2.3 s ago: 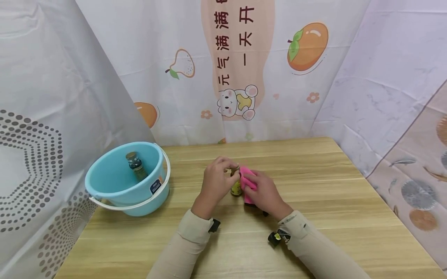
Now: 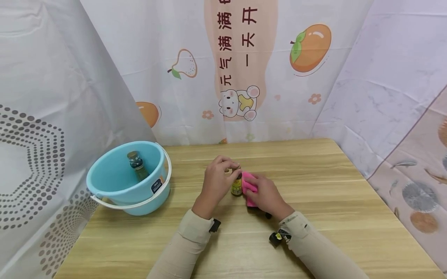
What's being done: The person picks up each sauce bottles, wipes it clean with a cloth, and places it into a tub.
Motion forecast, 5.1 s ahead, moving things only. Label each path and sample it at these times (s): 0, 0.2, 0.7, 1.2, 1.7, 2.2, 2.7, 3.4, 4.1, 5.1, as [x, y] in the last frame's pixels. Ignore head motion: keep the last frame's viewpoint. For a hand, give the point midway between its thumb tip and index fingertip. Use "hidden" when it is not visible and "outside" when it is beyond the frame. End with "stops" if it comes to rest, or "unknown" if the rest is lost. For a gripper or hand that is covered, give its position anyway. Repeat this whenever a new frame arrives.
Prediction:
pink cloth: [249, 188] [250, 186] [251, 176] [252, 179] [251, 181] [250, 187] [251, 180] [251, 180] [251, 188] [251, 177]
right hand: [242, 185] [243, 183] [246, 172] [244, 173] [245, 176] [242, 184] [245, 175] [244, 174] [243, 185] [245, 173]

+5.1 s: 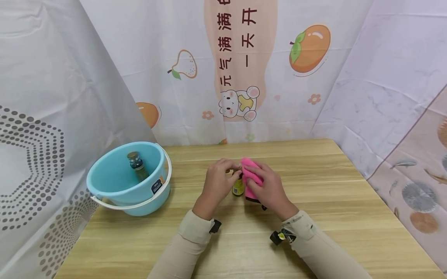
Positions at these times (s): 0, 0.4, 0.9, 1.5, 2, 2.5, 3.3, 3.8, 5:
small brown bottle with yellow label: [238, 186] [239, 186] [237, 183] [220, 169] [193, 153] [169, 144] [147, 145] [150, 155] [152, 164]
left hand: [240, 170] [241, 171] [238, 169] [218, 150] [188, 131] [160, 117] [133, 119] [140, 132] [140, 152]
right hand: [245, 173] [246, 171] [251, 167] [252, 166] [251, 168] [249, 170] stops

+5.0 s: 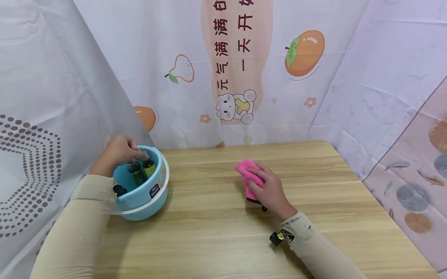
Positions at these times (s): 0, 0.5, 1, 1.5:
pink cloth: [251, 180] [256, 179] [266, 177] [271, 179]
right hand: [246, 175] [251, 174] [261, 172] [267, 176]

